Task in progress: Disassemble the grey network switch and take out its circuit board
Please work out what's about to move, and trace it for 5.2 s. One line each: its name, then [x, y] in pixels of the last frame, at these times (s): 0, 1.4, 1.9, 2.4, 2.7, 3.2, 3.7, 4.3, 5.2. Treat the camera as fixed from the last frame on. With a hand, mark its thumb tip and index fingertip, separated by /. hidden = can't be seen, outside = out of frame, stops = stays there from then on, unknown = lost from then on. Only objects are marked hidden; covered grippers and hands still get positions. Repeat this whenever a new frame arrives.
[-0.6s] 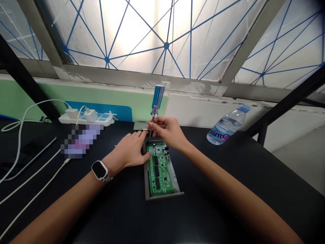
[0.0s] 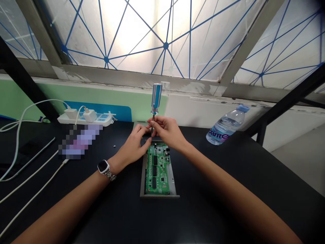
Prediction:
left hand: [152, 139]/[154, 133] [157, 133]/[156, 136] [154, 134]/[152, 138] [158, 133]/[157, 138] [153, 135]/[155, 135] [156, 134]/[158, 134] [152, 135]/[154, 135] [155, 135]/[155, 139] [152, 134]/[152, 134]
right hand: [150, 122]/[148, 125] [149, 123]/[148, 122] [146, 123]/[149, 120] [147, 123]/[152, 124] [150, 122]/[150, 122] [145, 125]/[145, 124] [151, 122]/[148, 121] [146, 126]/[146, 124] [149, 124]/[153, 129]

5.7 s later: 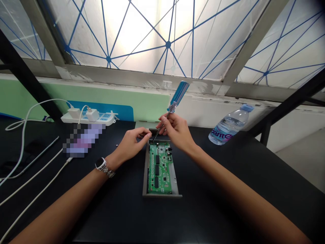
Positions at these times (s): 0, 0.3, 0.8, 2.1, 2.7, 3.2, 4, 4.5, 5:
blue-handled screwdriver: [170, 110] [188, 120] [194, 135] [194, 138] [194, 139] [191, 140] [189, 140] stops
small metal screw: hidden [156, 146] [156, 152] [155, 151] [156, 148] [156, 145] [131, 146] [119, 147] hidden
left hand: [153, 135]/[153, 136] [155, 144]/[156, 142] [156, 155]/[155, 153] [153, 152]/[154, 154] [153, 149]/[155, 150] [154, 146]/[155, 147] [121, 142]/[120, 142] [117, 147]/[119, 145] [119, 148]/[120, 148]
right hand: [161, 117]/[160, 121] [173, 126]/[175, 128] [178, 142]/[185, 139] [177, 142]/[184, 141] [179, 141]/[186, 139] [178, 141]/[183, 139] [175, 143]/[181, 142] [173, 144]/[179, 143] [173, 144]/[178, 144]

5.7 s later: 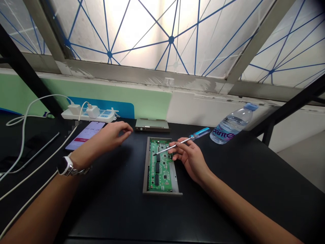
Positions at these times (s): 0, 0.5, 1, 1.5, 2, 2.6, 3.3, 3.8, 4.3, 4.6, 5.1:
blue-handled screwdriver: [189, 138] [193, 137] [206, 132] [209, 130] [209, 128] [173, 106] [169, 108] stops
grey switch chassis with green circuit board: [161, 166] [163, 167] [151, 171] [155, 174] [163, 169] [162, 165] stops
left hand: [131, 135]/[132, 134] [142, 164]/[154, 153] [168, 169]/[171, 157] [162, 147]/[168, 144] [162, 138]/[167, 139] [158, 136]/[162, 136] [157, 135]/[161, 137] [156, 136]/[161, 137] [161, 134]/[163, 134] [161, 134]/[164, 133] [151, 138]/[158, 136]
right hand: [175, 142]/[181, 142] [179, 140]/[184, 139] [189, 133]/[195, 132] [195, 129]/[198, 131] [195, 127]/[197, 131] [160, 118]/[168, 113] [161, 109]/[163, 109] [160, 112]/[159, 111] [158, 114]/[163, 111] [160, 109]/[172, 114] [161, 110]/[172, 117]

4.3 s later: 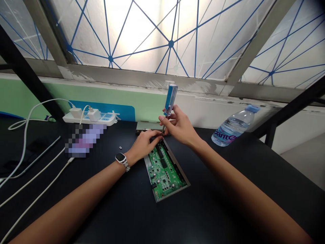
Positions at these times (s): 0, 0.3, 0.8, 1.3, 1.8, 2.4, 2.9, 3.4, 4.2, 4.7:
left hand: [162, 137]/[165, 137] [163, 137]/[165, 136] [152, 141]/[159, 139] [155, 139]/[161, 139] [157, 140]/[161, 139] [165, 134]/[167, 134] [165, 134]/[168, 132] stops
right hand: [159, 117]/[164, 114] [162, 112]/[173, 117] [162, 113]/[173, 120] [163, 113]/[172, 118] [164, 112]/[170, 118] [161, 114]/[176, 120] [166, 113]/[174, 121] [167, 115]/[173, 120] [164, 113]/[169, 118] [163, 120]/[163, 118]

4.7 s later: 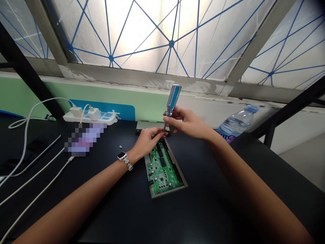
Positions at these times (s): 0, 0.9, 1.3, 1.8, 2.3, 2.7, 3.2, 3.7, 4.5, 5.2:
right hand: [163, 120]/[163, 118] [163, 126]/[160, 124] [159, 126]/[158, 125] [164, 125]/[165, 123] [163, 125]/[162, 123] [161, 125]/[163, 124] [164, 126]/[166, 125] [160, 126]/[162, 127] [164, 126]/[162, 124] [165, 126]/[166, 125]

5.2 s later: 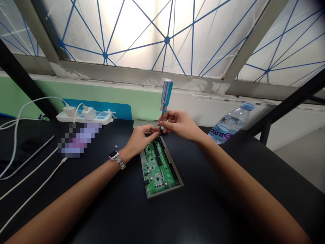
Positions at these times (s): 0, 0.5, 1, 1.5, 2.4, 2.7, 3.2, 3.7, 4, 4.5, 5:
blue-handled screwdriver: [164, 108] [166, 109] [165, 107] [186, 109] [191, 131] [192, 134] [191, 136] [185, 139] stops
small metal screw: hidden hidden hidden [157, 142] [154, 151] [152, 150] [152, 148] [151, 141] [150, 142] [131, 144] [117, 145]
left hand: [161, 133]/[161, 133] [163, 133]/[164, 132] [159, 131]/[158, 131] [148, 140]/[149, 140] [150, 153]/[151, 156] [150, 151]/[150, 153] [149, 149]/[151, 150] [148, 143]/[150, 143] [147, 144]/[149, 144] [126, 138]/[126, 139] [116, 144]/[116, 144]
right hand: [160, 125]/[161, 123] [156, 124]/[159, 123] [159, 123]/[160, 124] [173, 120]/[172, 119] [179, 133]/[182, 134] [175, 136]/[179, 137] [175, 137]/[180, 138] [174, 137]/[176, 140] [173, 137]/[175, 140] [174, 137]/[177, 141] [171, 139]/[175, 142]

